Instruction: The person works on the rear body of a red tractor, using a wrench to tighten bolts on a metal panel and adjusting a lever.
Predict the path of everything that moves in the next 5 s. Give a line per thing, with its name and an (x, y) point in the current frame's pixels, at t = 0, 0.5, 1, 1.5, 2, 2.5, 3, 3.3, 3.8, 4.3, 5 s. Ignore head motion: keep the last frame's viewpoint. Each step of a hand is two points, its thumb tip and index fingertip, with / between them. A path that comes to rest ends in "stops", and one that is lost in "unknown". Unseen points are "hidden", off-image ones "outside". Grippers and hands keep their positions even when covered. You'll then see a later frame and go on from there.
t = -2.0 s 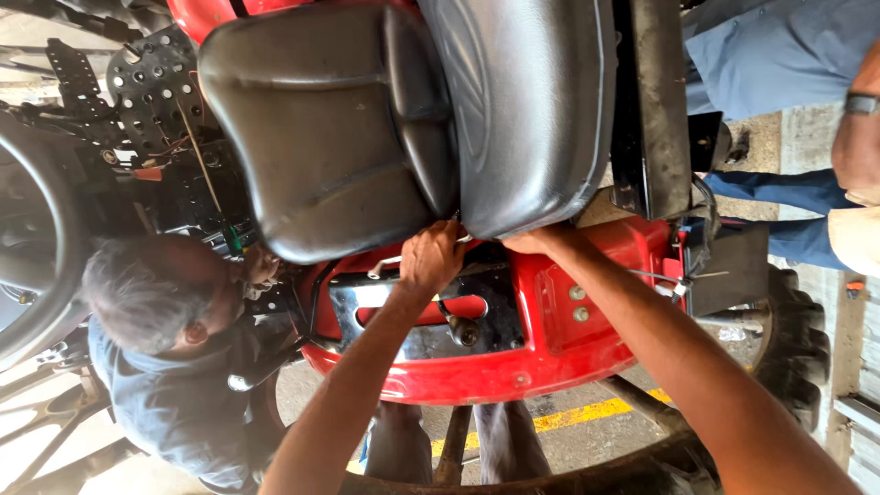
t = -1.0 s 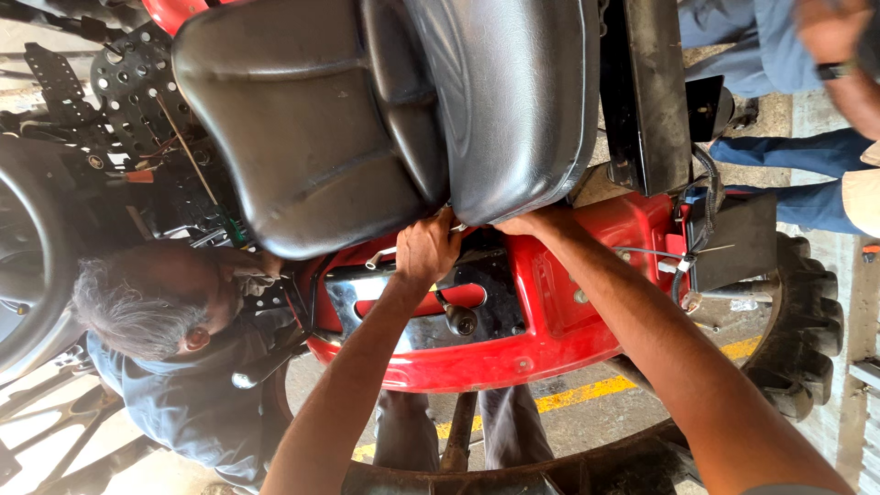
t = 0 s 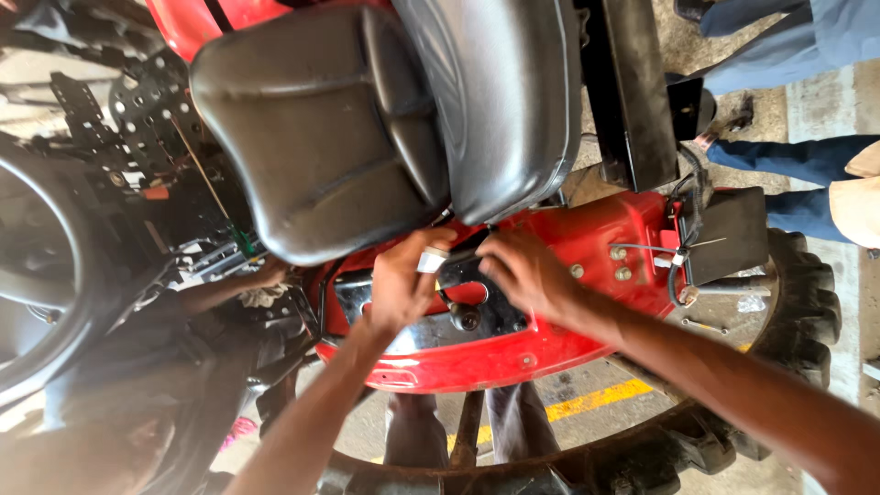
silver ring wrench with yellow band: (443, 258) (455, 399) (561, 246) (585, 233) (527, 205) (530, 205) (445, 240) (462, 239) (546, 203) (545, 206) (517, 220)
left hand: (443, 248)/(448, 233) (394, 379)/(417, 373) (494, 285)/(512, 273) (498, 257)/(510, 251) (481, 223)/(478, 220) (478, 223)/(473, 220) (464, 226)/(467, 221) (461, 216)/(468, 217) (484, 223)/(482, 228) (484, 224)/(487, 224) (476, 226)/(476, 229)
right hand: (482, 265)/(484, 253) (487, 408)/(474, 406) (608, 215)/(598, 217) (606, 224)/(600, 227) (549, 181)/(546, 189) (553, 165)/(550, 165) (419, 251)/(430, 254) (461, 257)/(458, 247) (590, 174)/(579, 181) (574, 165)/(565, 167) (533, 219)/(524, 228)

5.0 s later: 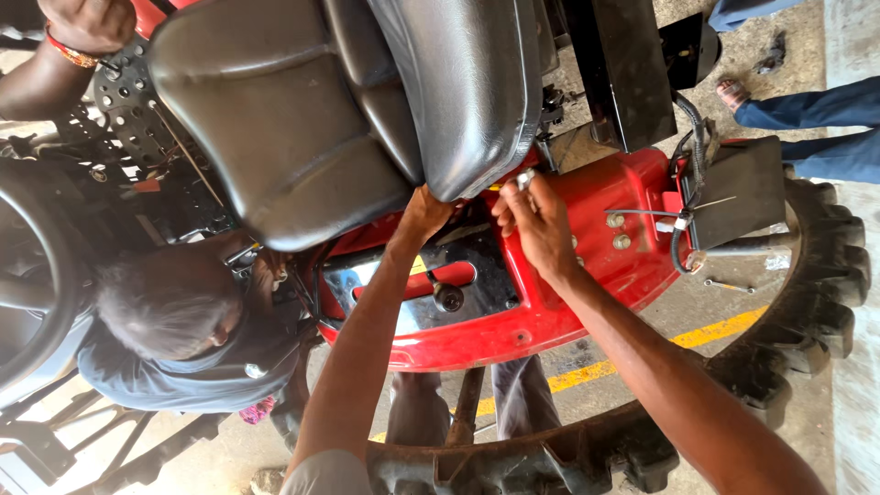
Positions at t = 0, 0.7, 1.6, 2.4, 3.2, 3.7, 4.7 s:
silver ring wrench with yellow band: (498, 187) (524, 166) (489, 181) (499, 174) (509, 170) hidden hidden
left hand: (460, 195)/(461, 198) (456, 194)/(462, 190) (464, 188)/(465, 179) (454, 189)/(465, 183) (456, 184)/(460, 187) stops
right hand: (506, 186)/(499, 195) (554, 118)/(548, 117) (482, 182)/(482, 183) (499, 146)/(497, 165) (524, 134)/(516, 145) (509, 140)/(503, 145) (502, 134)/(498, 144)

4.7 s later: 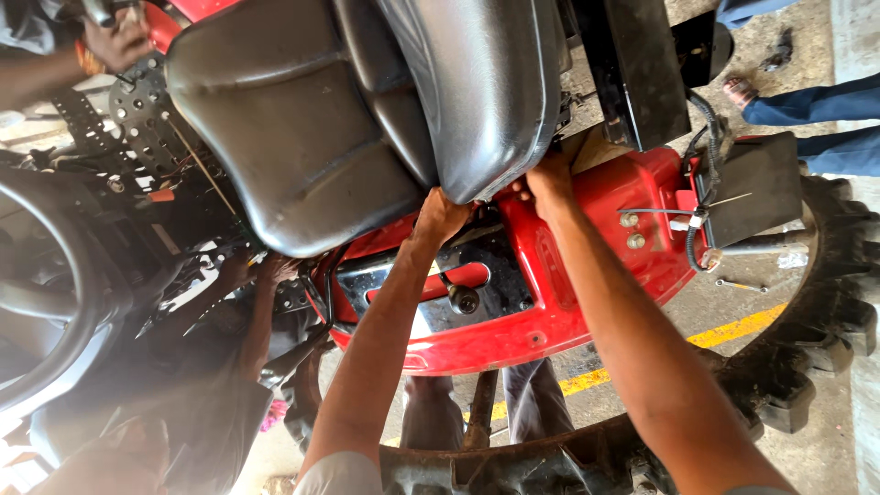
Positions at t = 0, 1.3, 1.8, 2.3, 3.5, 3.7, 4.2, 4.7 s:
silver ring wrench with yellow band: hidden (499, 193) hidden hidden (489, 210) (493, 207) (532, 174) hidden
right hand: (518, 151)/(515, 161) (497, 189)/(501, 183) (523, 150)/(517, 158) (500, 183)/(501, 181) (483, 206)/(485, 201) (480, 206)/(479, 207) (528, 152)/(519, 163) (504, 150)/(504, 153)

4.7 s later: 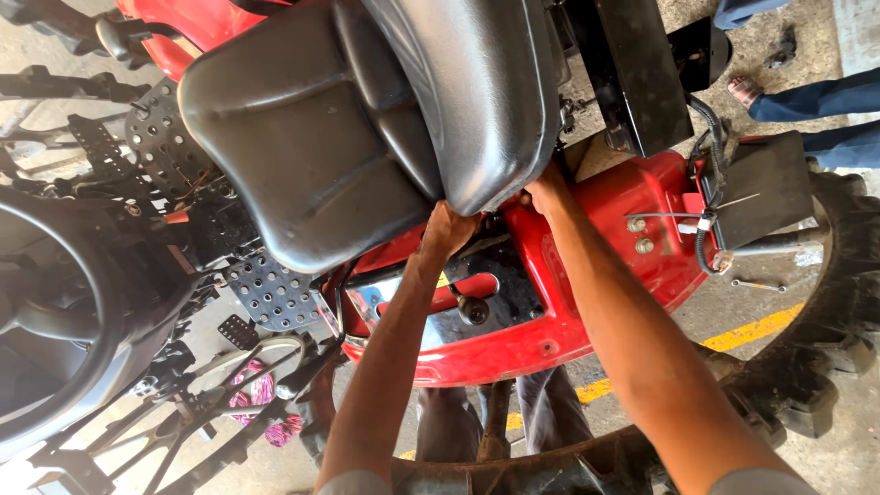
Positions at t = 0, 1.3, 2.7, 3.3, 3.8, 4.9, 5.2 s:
right hand: (508, 157)/(508, 160) (515, 156)/(511, 165) (518, 167)/(516, 179) (524, 156)/(520, 162) (526, 171)/(529, 186) (575, 155)/(562, 174) (586, 147)/(581, 152)

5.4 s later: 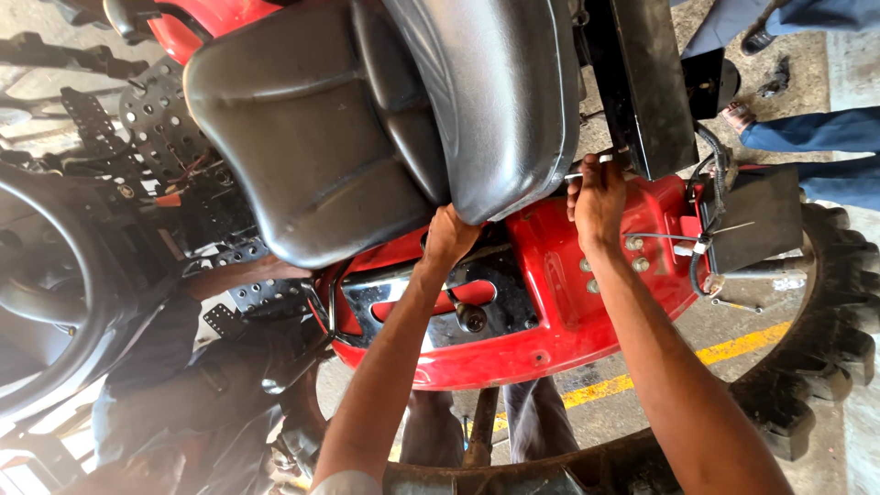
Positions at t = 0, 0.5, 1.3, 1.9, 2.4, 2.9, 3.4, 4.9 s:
silver ring wrench with yellow band: (547, 187) (546, 184) (541, 181) (532, 193) (521, 198) (527, 200) hidden (522, 192)
right hand: (586, 161)/(579, 165) (583, 157)/(575, 161) (569, 142)/(565, 146) (537, 194)/(550, 181) (523, 206)/(537, 188) (534, 188)/(534, 187) (530, 186)/(521, 189) (488, 185)/(489, 176)

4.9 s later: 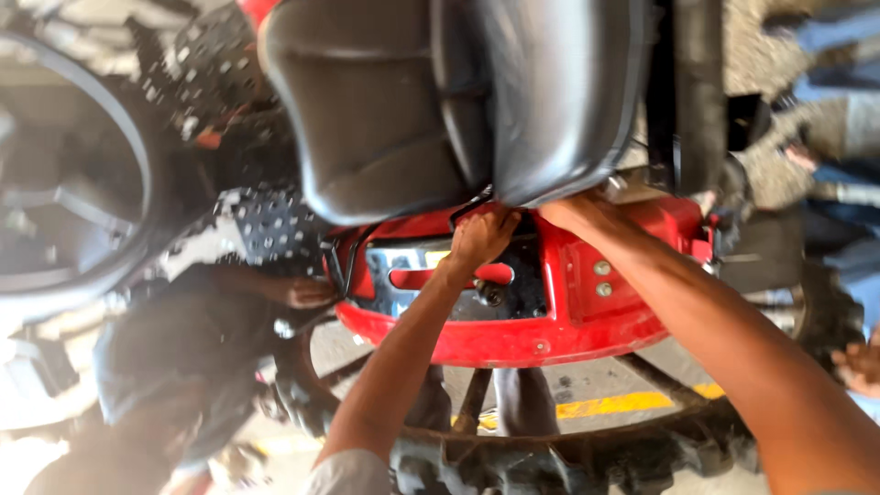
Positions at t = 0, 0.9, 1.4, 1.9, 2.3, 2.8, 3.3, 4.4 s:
silver ring wrench with yellow band: (564, 197) (580, 296) (570, 314) (577, 273) (573, 346) (560, 257) (572, 291) (576, 298)
left hand: (512, 222)/(513, 219) (497, 337)/(491, 301) (483, 321)/(490, 290) (483, 317)/(481, 286) (481, 314)/(481, 282) (482, 321)/(482, 285) stops
right hand: (533, 182)/(534, 175) (534, 322)/(544, 316) (532, 314)/(541, 315) (541, 312)/(547, 314) (539, 309)/(541, 321) (534, 308)/(544, 306) (535, 309)/(549, 313) (536, 307)/(552, 311)

